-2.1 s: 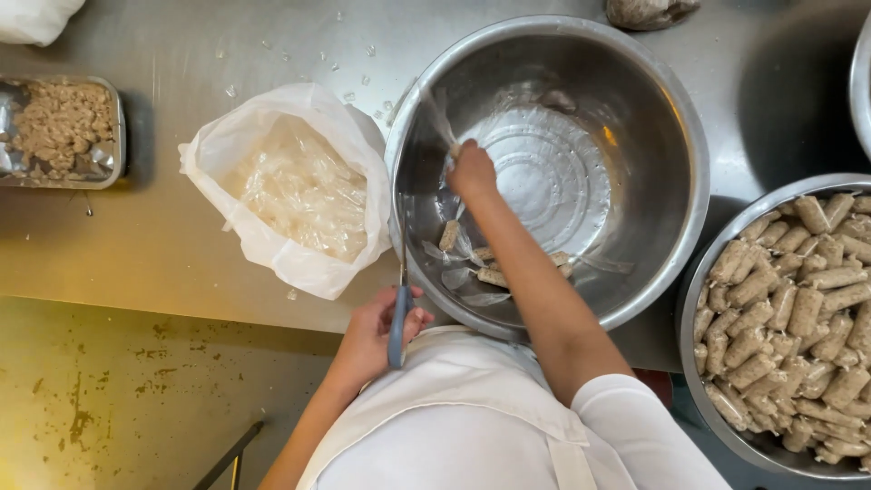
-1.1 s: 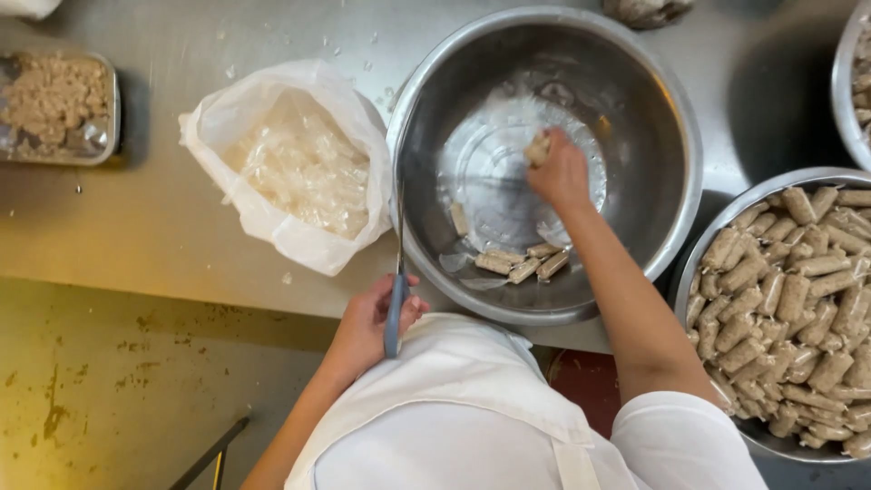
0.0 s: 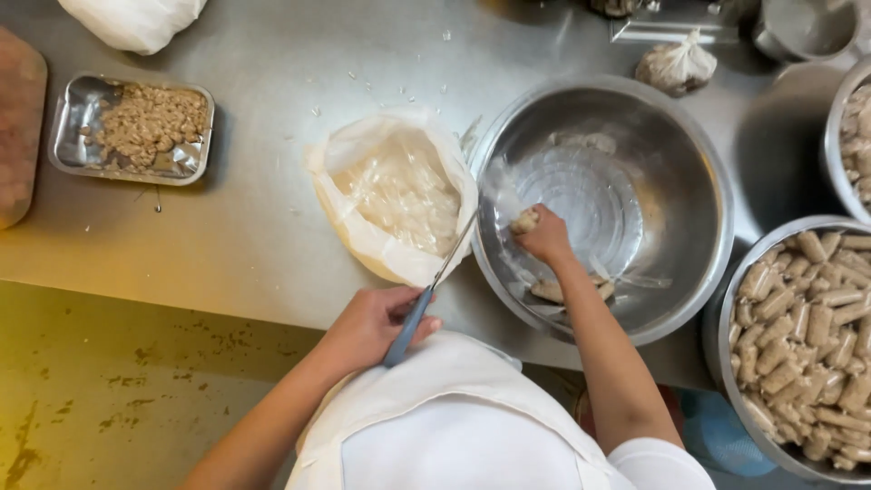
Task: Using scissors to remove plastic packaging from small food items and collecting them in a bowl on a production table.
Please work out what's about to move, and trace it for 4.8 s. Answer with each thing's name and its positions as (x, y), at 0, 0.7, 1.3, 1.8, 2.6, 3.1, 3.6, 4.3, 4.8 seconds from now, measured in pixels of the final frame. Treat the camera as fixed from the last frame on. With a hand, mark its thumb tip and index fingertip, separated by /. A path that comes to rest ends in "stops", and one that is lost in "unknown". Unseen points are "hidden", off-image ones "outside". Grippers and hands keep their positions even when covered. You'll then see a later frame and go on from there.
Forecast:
blue-handled scissors: (427, 291) (386, 287) (369, 279) (371, 278) (342, 256) (402, 276) (401, 274) (386, 274) (387, 270)
bunch of small wrapped sausages: (524, 222) (485, 219) (457, 220) (453, 212) (443, 199) (476, 159) (470, 170) (465, 172) (461, 178)
left hand: (435, 325)/(434, 305) (380, 327)/(363, 320) (364, 316)/(356, 319) (365, 320)/(354, 315) (344, 296)/(353, 298) (408, 304)/(413, 319) (408, 302)/(410, 318) (391, 309)/(400, 322) (392, 304)/(397, 316)
right hand: (516, 243)/(527, 223) (464, 257)/(464, 207) (450, 253)/(454, 215) (454, 243)/(452, 213) (436, 222)/(438, 203) (472, 147)/(472, 126) (467, 158)/(469, 136) (463, 160)/(464, 138) (456, 166)/(457, 145)

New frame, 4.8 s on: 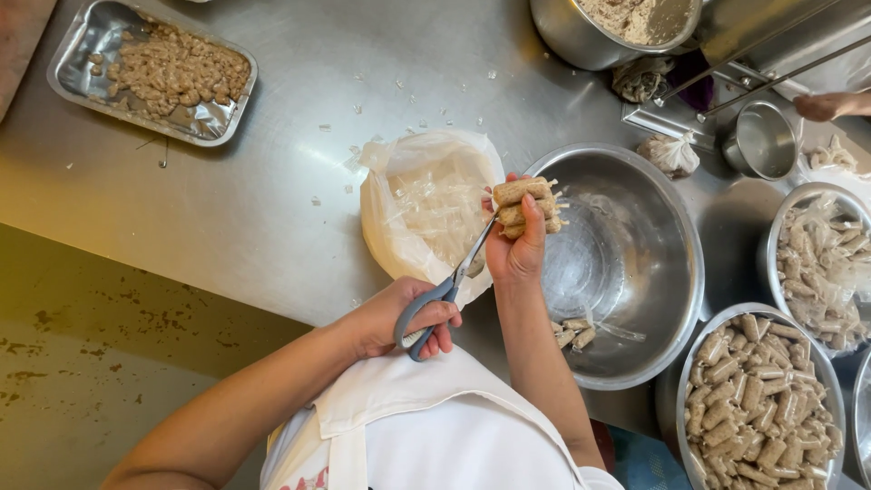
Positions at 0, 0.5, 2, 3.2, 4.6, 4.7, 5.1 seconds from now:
blue-handled scissors: (455, 279) (450, 274) (406, 285) (534, 298) (526, 297) (525, 300) (506, 321)
bunch of small wrapped sausages: (525, 207) (521, 210) (561, 264) hidden hidden hidden hidden
bunch of small wrapped sausages: (573, 333) (573, 333) (573, 333) (568, 328) (594, 290) (581, 297) (575, 268)
left hand: (456, 312)/(455, 325) (459, 303)/(455, 318) (414, 303)/(414, 316) (545, 324)/(541, 330) (538, 320)/(534, 324) (539, 321)/(534, 325) (517, 355)/(505, 329)
right hand: (527, 195)/(526, 176) (526, 196)/(524, 179) (562, 252)/(572, 263) (549, 323)/(548, 302) (610, 307)/(606, 279) (600, 310)/(595, 283) (573, 285)/(584, 269)

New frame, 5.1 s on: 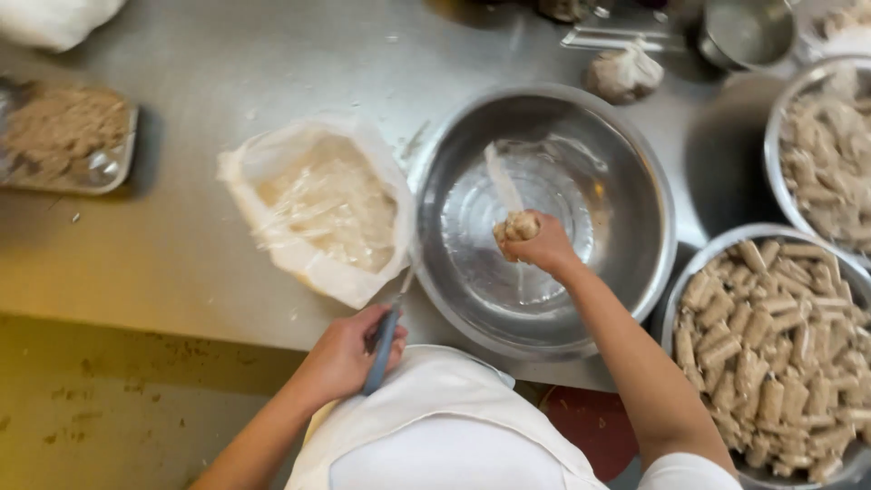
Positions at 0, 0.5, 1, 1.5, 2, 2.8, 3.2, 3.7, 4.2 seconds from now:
blue-handled scissors: (395, 310) (351, 289) (312, 283) (301, 270) (311, 283) (309, 286) (305, 281) (293, 281) (322, 285)
bunch of small wrapped sausages: (516, 229) (419, 220) (375, 226) (367, 224) (373, 220) (369, 223) (361, 231) (353, 238) (378, 139)
left hand: (405, 347)/(400, 319) (349, 332)/(336, 320) (310, 328)/(316, 321) (297, 324)/(307, 316) (295, 329)/(307, 320) (299, 326)/(305, 323) (294, 322)/(301, 318) (286, 314)/(294, 315) (323, 323)/(330, 341)
right hand: (503, 250)/(516, 229) (427, 256)/(426, 216) (384, 264)/(382, 220) (375, 257)/(371, 205) (379, 264)/(371, 212) (387, 245)/(383, 209) (386, 250)/(375, 219) (380, 254)/(363, 228) (410, 128)/(404, 116)

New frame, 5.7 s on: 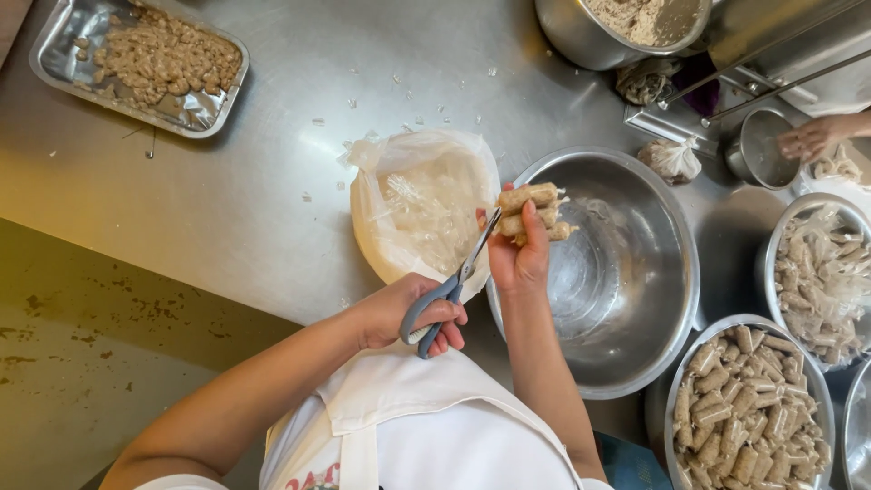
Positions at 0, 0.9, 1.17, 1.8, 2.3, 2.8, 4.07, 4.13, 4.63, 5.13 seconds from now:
blue-handled scissors: (457, 280) (424, 287) (352, 234) (253, 219) (210, 205) (152, 58) (290, 21) stops
white plastic bag of wrapper scraps: (423, 214) (423, 214) (423, 214) (423, 214) (423, 214) (423, 214) hidden hidden hidden (423, 261)
bunch of small wrapped sausages: (533, 214) (547, 240) (719, 352) (769, 361) hidden hidden hidden hidden hidden hidden
clear plastic clippings: hidden hidden hidden hidden hidden (404, 124) (404, 124) (404, 124) (404, 124) (456, 160)
left hand: (461, 310)/(459, 324) (435, 309)/(433, 317) (364, 272)/(356, 226) (266, 241)/(233, 227) (217, 232)/(191, 219) (127, 83)/(122, 61) outside outside (560, 63)/(562, 41) (465, 155)/(482, 142)
right hand: (529, 203)/(527, 188) (542, 229)/(549, 222) (715, 348)/(732, 341) (729, 350)/(777, 353) (483, 307)/(501, 267) (475, 288)/(497, 262) unknown

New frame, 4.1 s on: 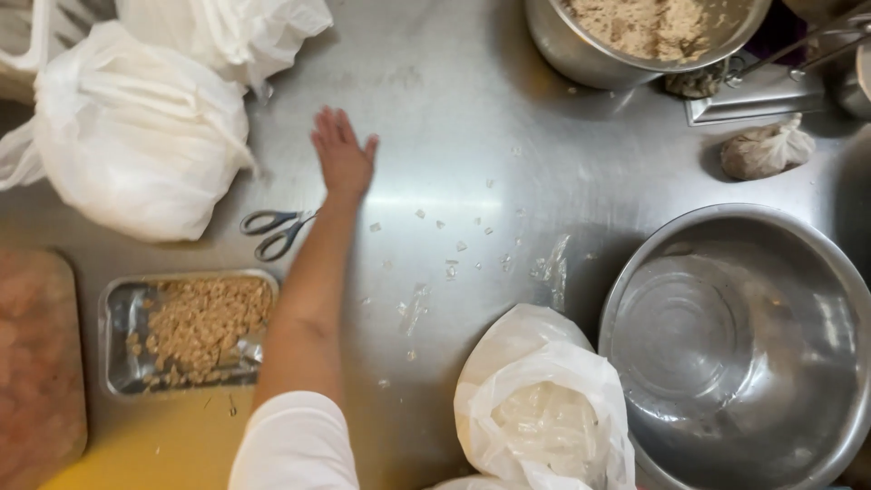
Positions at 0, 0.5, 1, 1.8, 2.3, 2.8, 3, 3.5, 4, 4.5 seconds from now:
white plastic bag of wrapper scraps: hidden hidden (519, 405) (548, 427) (543, 423) (540, 422) (544, 421) (560, 427) (562, 419) (538, 431)
clear plastic clippings: (452, 267) (452, 267) (524, 292) (511, 269) (520, 264) (518, 270) (571, 338) outside hidden hidden
left hand: (374, 139)/(339, 114) (596, 116)/(587, 85) (539, 305)/(551, 278) (451, 391)/(423, 344) (511, 254)/(486, 205) (513, 275)/(506, 273) (574, 335)/(569, 334) outside outside/(653, 480) (438, 379)/(429, 359)

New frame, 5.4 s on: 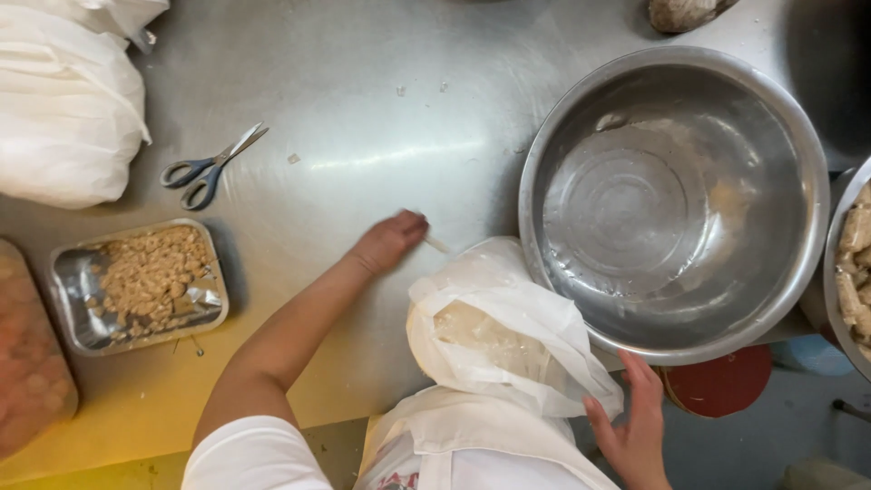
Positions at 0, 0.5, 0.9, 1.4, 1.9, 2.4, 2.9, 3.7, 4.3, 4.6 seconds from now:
white plastic bag of wrapper scraps: (501, 331) (500, 317) (506, 319) (506, 319) (506, 319) (498, 310) (488, 310) (490, 330) (491, 332) (469, 326)
left hand: (417, 238)/(427, 226) (507, 350)/(541, 345) (332, 196)/(342, 180) (393, 206)/(396, 190) (514, 121)/(506, 99) (440, 164)/(449, 162) (517, 317)/(531, 316) (417, 229)/(422, 217) (464, 375)/(465, 373) (425, 423)/(429, 424)
right hand: (590, 398)/(622, 352) (601, 295)/(600, 291) (645, 332)/(655, 304) (623, 314)/(629, 293) (635, 308)/(636, 292) (577, 338)/(600, 287) (564, 279)/(563, 273) (590, 298)/(599, 272) (543, 259)/(533, 251) (544, 233)/(534, 223)

